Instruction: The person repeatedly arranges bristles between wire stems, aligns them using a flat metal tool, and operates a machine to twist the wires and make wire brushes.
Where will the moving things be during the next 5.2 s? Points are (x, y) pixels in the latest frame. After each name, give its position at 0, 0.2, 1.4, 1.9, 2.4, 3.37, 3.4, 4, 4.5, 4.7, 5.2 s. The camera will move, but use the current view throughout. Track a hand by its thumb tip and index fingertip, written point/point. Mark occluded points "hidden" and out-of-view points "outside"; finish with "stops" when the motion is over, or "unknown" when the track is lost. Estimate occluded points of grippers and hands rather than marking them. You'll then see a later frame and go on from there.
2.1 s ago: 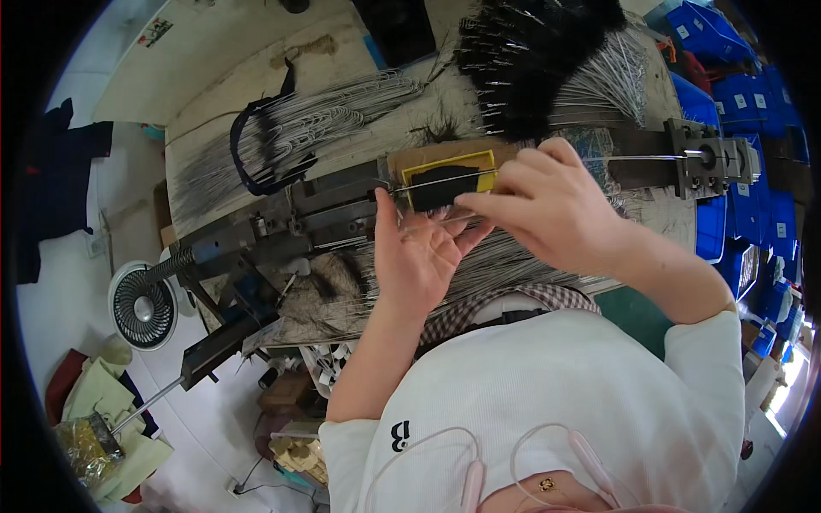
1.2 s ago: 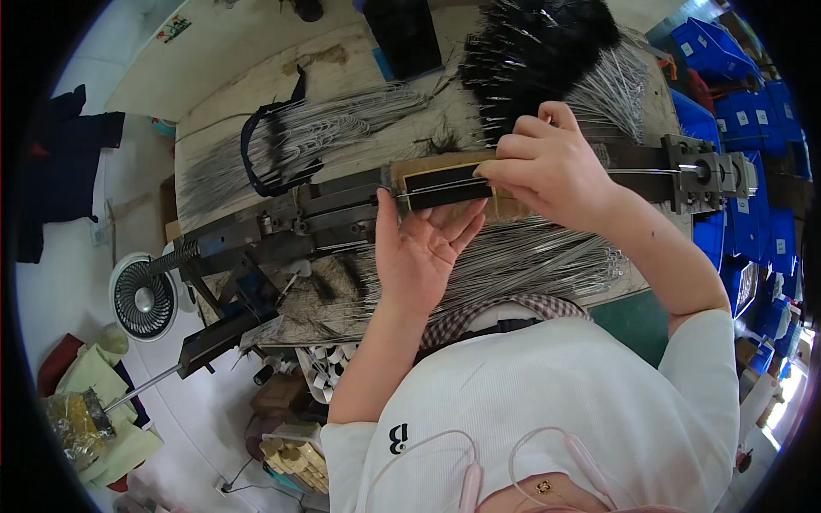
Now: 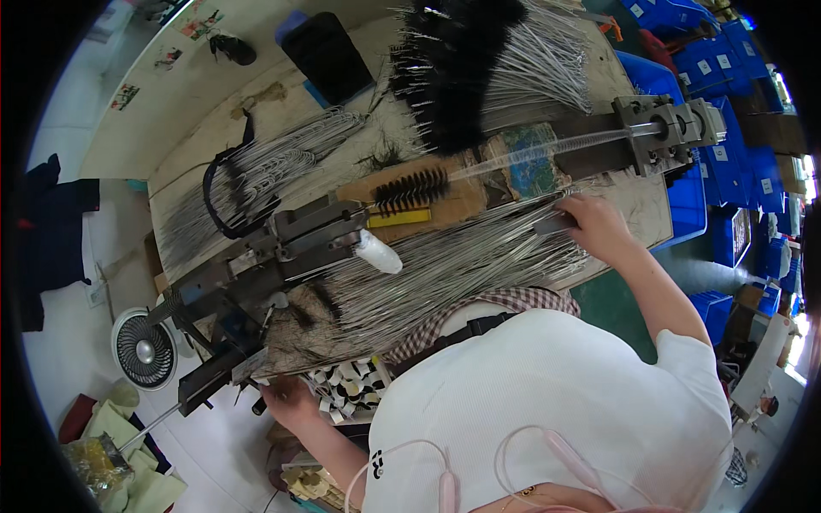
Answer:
flat metal tool: (554, 224) (553, 213) (560, 231) (592, 195) (580, 167) (544, 101) (554, 71) (460, 156) (373, 247) (370, 229) (398, 296)
wire-stem brush with black bristles: (417, 190) (417, 190) (417, 190) (417, 190) (421, 187) (490, 27) (503, 4) hidden hidden hidden hidden
wire stem for brush: hidden hidden hidden hidden hidden (87, 275) (86, 267) (572, 164) (473, 177) (476, 173) (421, 192)
white-wrapped clamp lever: (378, 253) (378, 253) (378, 253) (378, 253) (378, 253) (297, 294) (302, 294) (341, 275) (368, 262) (375, 266) (352, 258)
left hand: (257, 385)/(267, 376) (246, 398)/(259, 397) (407, 317)/(420, 299) (405, 301)/(410, 280) (385, 287)/(386, 267) (265, 324)/(271, 309) (267, 324)/(277, 306) (421, 228)/(407, 225) (350, 273)/(337, 258) (370, 252)/(377, 228) (392, 250)/(356, 228)
right hand: (565, 228)/(557, 209) (576, 215)/(572, 200) (550, 237)/(557, 227) (581, 203)/(584, 194) (557, 160)/(525, 175) (528, 121)/(506, 95) (530, 98)/(508, 71) (610, 87)/(596, 55) (392, 223)/(374, 215) (391, 216)/(373, 208) (401, 269)/(376, 256)

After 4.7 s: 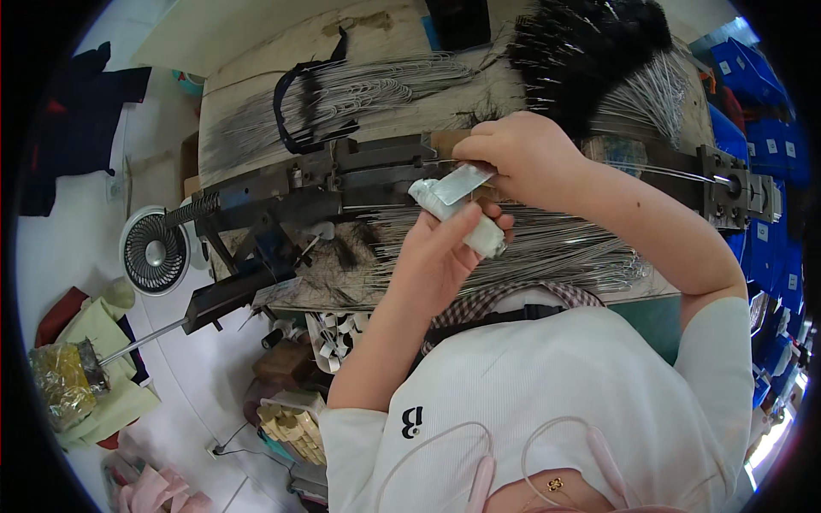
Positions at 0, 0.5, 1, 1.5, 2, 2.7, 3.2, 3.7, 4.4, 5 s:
flat metal tool: (462, 182) (463, 260) (519, 184) (629, 92) (548, 142) hidden hidden (542, 193) (546, 207) (549, 217)
yellow bristle tray: (491, 177) (491, 177) (497, 166) (549, 111) (511, 161) (491, 158) (492, 159) (493, 155) (498, 178) (498, 178)
wire stem for brush: (616, 164) (556, 162) (556, 162) (556, 162) (556, 162) (531, 156) (536, 156) (536, 158) (599, 163) (599, 163)
bunch of black bristles: hidden hidden hidden (576, 191) (489, 162) (482, 161) (491, 163) (490, 160) (529, 158) (529, 158)
white-wrapped clamp lever: (462, 221) (431, 207) (432, 215) stops
left hand: (464, 205)/(470, 183) (466, 212)/(434, 178) (311, 255)/(332, 250) (570, 208)/(566, 228) (475, 171)/(501, 194) (418, 158)/(495, 152) (422, 157)/(494, 149) (429, 143)/(497, 148) (391, 234)/(410, 213) (273, 315)/(294, 288)
right hand: (486, 176)/(472, 162) (474, 233)/(452, 212) (544, 179)/(527, 145) (597, 133)/(583, 114) (541, 149)/(526, 138) (551, 166)/(540, 150) (557, 163)/(540, 149) (568, 173)/(564, 158) (596, 235)/(586, 215) (554, 225)/(543, 204)

